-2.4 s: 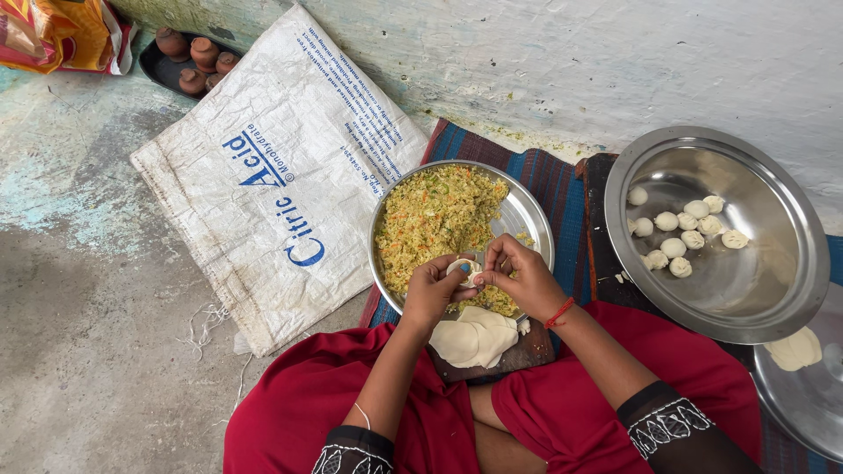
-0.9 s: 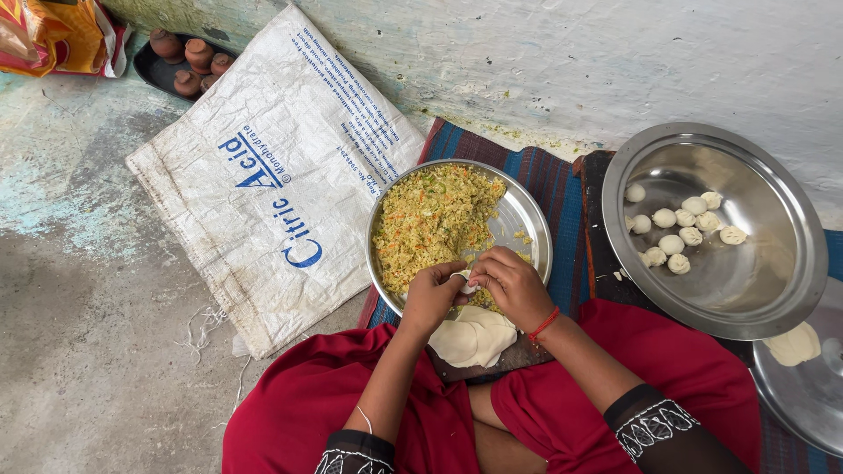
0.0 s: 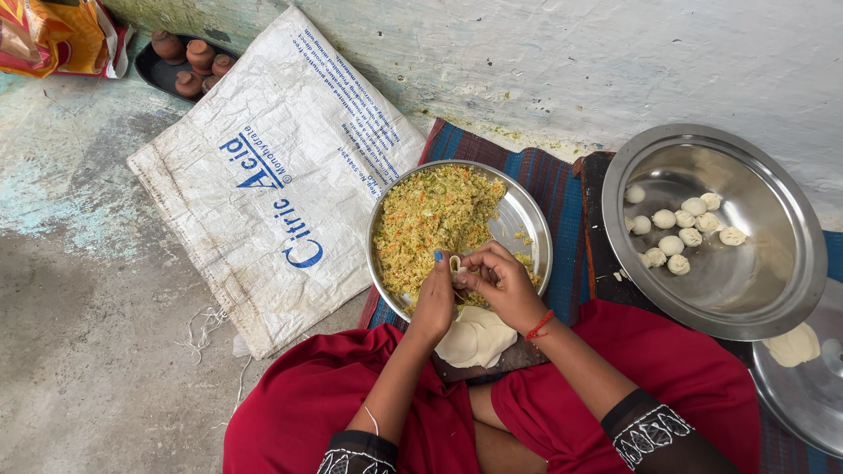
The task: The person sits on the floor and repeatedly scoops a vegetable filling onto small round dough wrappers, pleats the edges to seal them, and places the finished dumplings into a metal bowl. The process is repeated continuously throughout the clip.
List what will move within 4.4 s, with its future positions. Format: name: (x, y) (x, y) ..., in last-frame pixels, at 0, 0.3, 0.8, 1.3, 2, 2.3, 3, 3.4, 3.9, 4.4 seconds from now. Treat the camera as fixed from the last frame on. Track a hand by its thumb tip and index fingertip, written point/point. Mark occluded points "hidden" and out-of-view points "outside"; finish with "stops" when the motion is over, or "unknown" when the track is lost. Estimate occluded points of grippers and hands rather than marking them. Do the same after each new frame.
left hand: (439, 253)/(463, 274) (436, 253)/(473, 274) (425, 252)/(473, 267) (427, 253)/(472, 255) (424, 251)/(464, 254) (424, 247)/(463, 253) (471, 271)/(461, 247) (448, 253)/(472, 289) (461, 256)/(478, 261) (449, 254)/(468, 287)
right hand: (463, 276)/(464, 271) (465, 282)/(473, 272) (463, 279)/(466, 272) (468, 270)/(466, 266) (462, 281)/(459, 275) (460, 273)/(460, 269) (473, 248)/(472, 249) (493, 262)/(476, 256) (488, 254)/(485, 249) (490, 276)/(479, 269)

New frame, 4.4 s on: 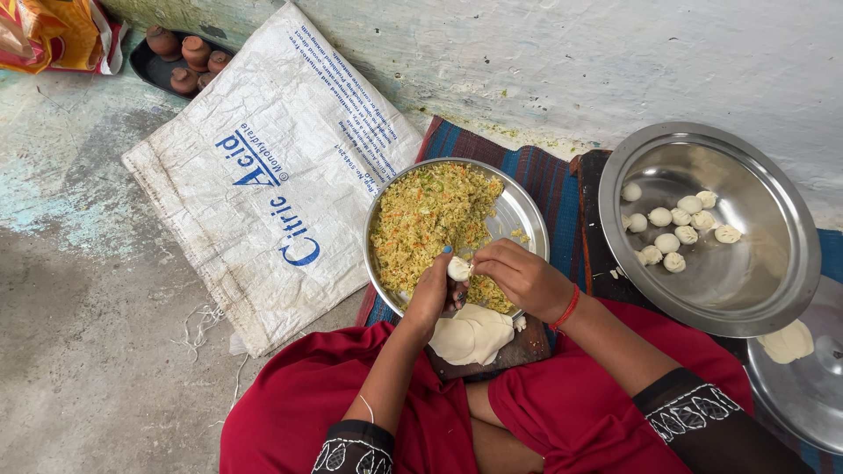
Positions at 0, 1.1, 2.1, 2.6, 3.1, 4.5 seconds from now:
pleated dumpling: (458, 269) (470, 266) (459, 265) (462, 268) (462, 265) (687, 187)
left hand: (446, 252)/(465, 285) (460, 262)/(480, 251) (449, 253)/(464, 244) (452, 264)/(470, 248) (462, 266)/(465, 247) (412, 237)/(434, 232)
right hand: (487, 274)/(477, 266) (489, 246)/(489, 238) (515, 285)/(515, 276) (482, 268)/(483, 264) (488, 285)/(478, 251) (453, 330)/(457, 320)

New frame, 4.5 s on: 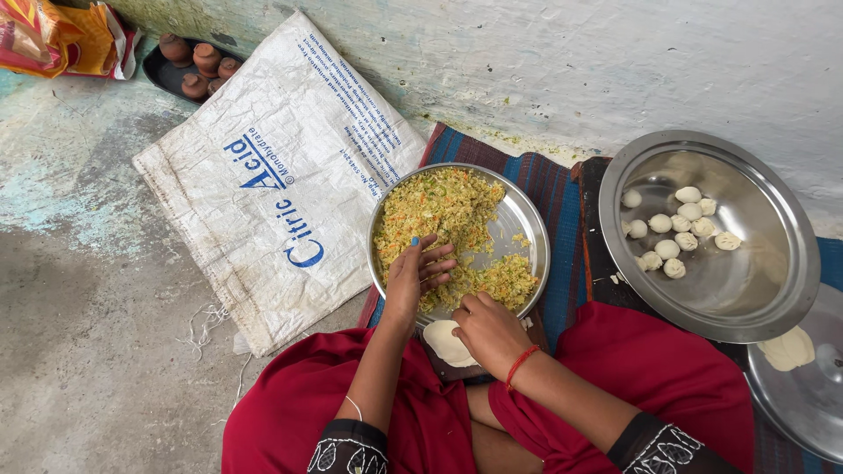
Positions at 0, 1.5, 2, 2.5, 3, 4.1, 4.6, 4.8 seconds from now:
round dough wrapper: hidden hidden hidden hidden (484, 271) (470, 262) (458, 246) (441, 237)
round dough wrapper: hidden hidden hidden hidden (484, 277) (470, 275) (546, 232) (505, 301)
round dough wrapper: hidden hidden hidden hidden hidden (461, 298) (457, 282) (445, 273)
left hand: (414, 241)/(436, 237) (466, 266)/(478, 278) (467, 282)/(462, 273) (467, 330)/(467, 292) (441, 248)/(485, 260) (455, 262)/(471, 272) (427, 245)/(451, 250) (414, 240)/(435, 238)
right hand: (454, 334)/(458, 324) (457, 349)/(455, 338) (472, 357)/(472, 348) (497, 335)/(497, 326) (507, 272)/(503, 262) (465, 284)/(474, 272) (562, 224)/(562, 220) (516, 277)/(508, 273)

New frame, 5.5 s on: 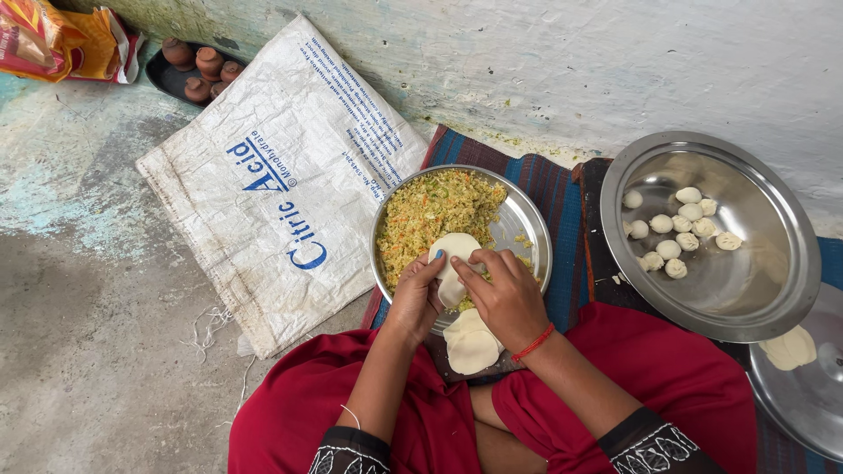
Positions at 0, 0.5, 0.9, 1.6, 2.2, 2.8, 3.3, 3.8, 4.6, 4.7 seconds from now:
round dough wrapper: (456, 252) (445, 256) (441, 249) (426, 254) (439, 259) (444, 258) (450, 264) (458, 273) stops
round dough wrapper: (452, 283) (460, 309) (468, 337) stops
pinch of vegetable filling: hidden hidden hidden hidden hidden hidden (497, 245) (459, 270) (464, 268) (465, 264)
left hand: (441, 254)/(454, 254) (430, 250)/(443, 249) (435, 244)/(442, 238) (402, 240)/(417, 233) (412, 245)/(434, 238) (422, 252)/(437, 237) (429, 252)/(443, 246) (438, 259)/(458, 253) (452, 265)/(465, 249) (450, 264)/(464, 246)
right hand: (464, 282)/(452, 258) (479, 314)/(474, 303) (481, 347)/(479, 337) (472, 240)/(465, 229) (485, 269)/(470, 260) (483, 267)/(474, 240) (490, 248)/(488, 234) (470, 273)/(454, 260) (476, 267)/(469, 260) (478, 259)/(472, 253)

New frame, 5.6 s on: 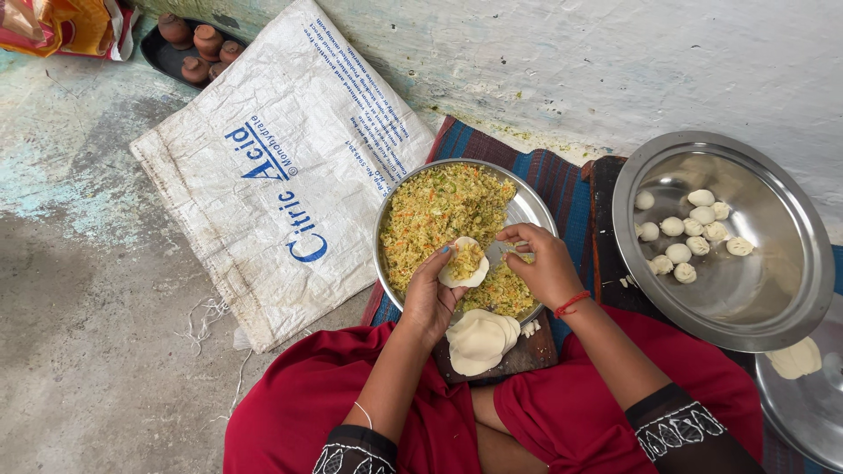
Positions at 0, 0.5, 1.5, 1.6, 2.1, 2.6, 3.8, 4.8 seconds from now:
round dough wrapper: (462, 263) (465, 267) (469, 266) (468, 266) (471, 273) stops
left hand: (446, 250)/(461, 241) (451, 257)/(465, 248) (461, 259)/(472, 247) (460, 260)/(471, 248) (471, 271)/(473, 261) (471, 276)/(476, 271) (477, 279)/(482, 263) (472, 269)/(480, 267)
right hand: (504, 253)/(498, 235) (470, 266)/(461, 258) (489, 268)/(494, 251) (486, 269)/(482, 260) (485, 274)/(491, 260) (486, 277)/(488, 274) (491, 279)/(491, 277) (484, 278)/(484, 276)

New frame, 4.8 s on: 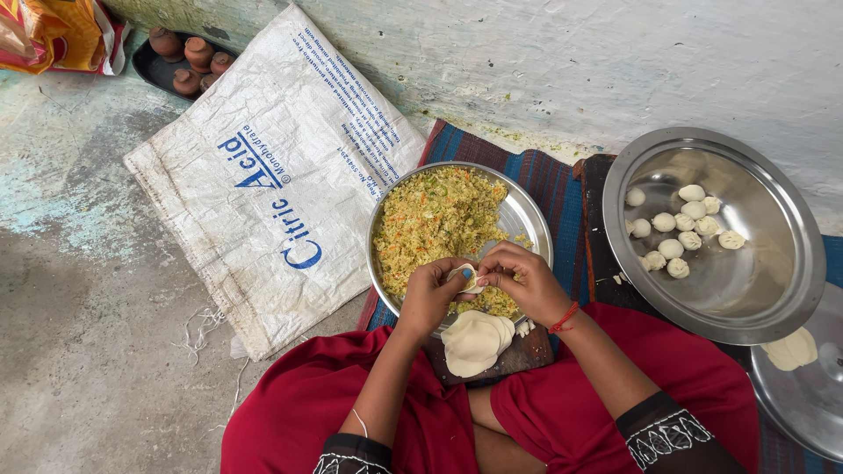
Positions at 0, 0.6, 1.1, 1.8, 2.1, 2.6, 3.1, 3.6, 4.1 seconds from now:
left hand: (468, 271)/(476, 268) (465, 276)/(476, 268) (462, 276)/(464, 253) (463, 279)/(471, 263) (464, 274)/(467, 258) (467, 275)/(483, 267) (446, 261)/(470, 278) (434, 257)/(468, 257) (422, 249)/(472, 256)
right hand: (480, 279)/(480, 277) (477, 283)/(483, 279) (486, 272)/(483, 270) (478, 286)/(476, 267) (479, 275)/(484, 270) (478, 276)/(481, 274) (469, 281)/(473, 272) (467, 281)/(474, 266) (462, 283)/(468, 273)

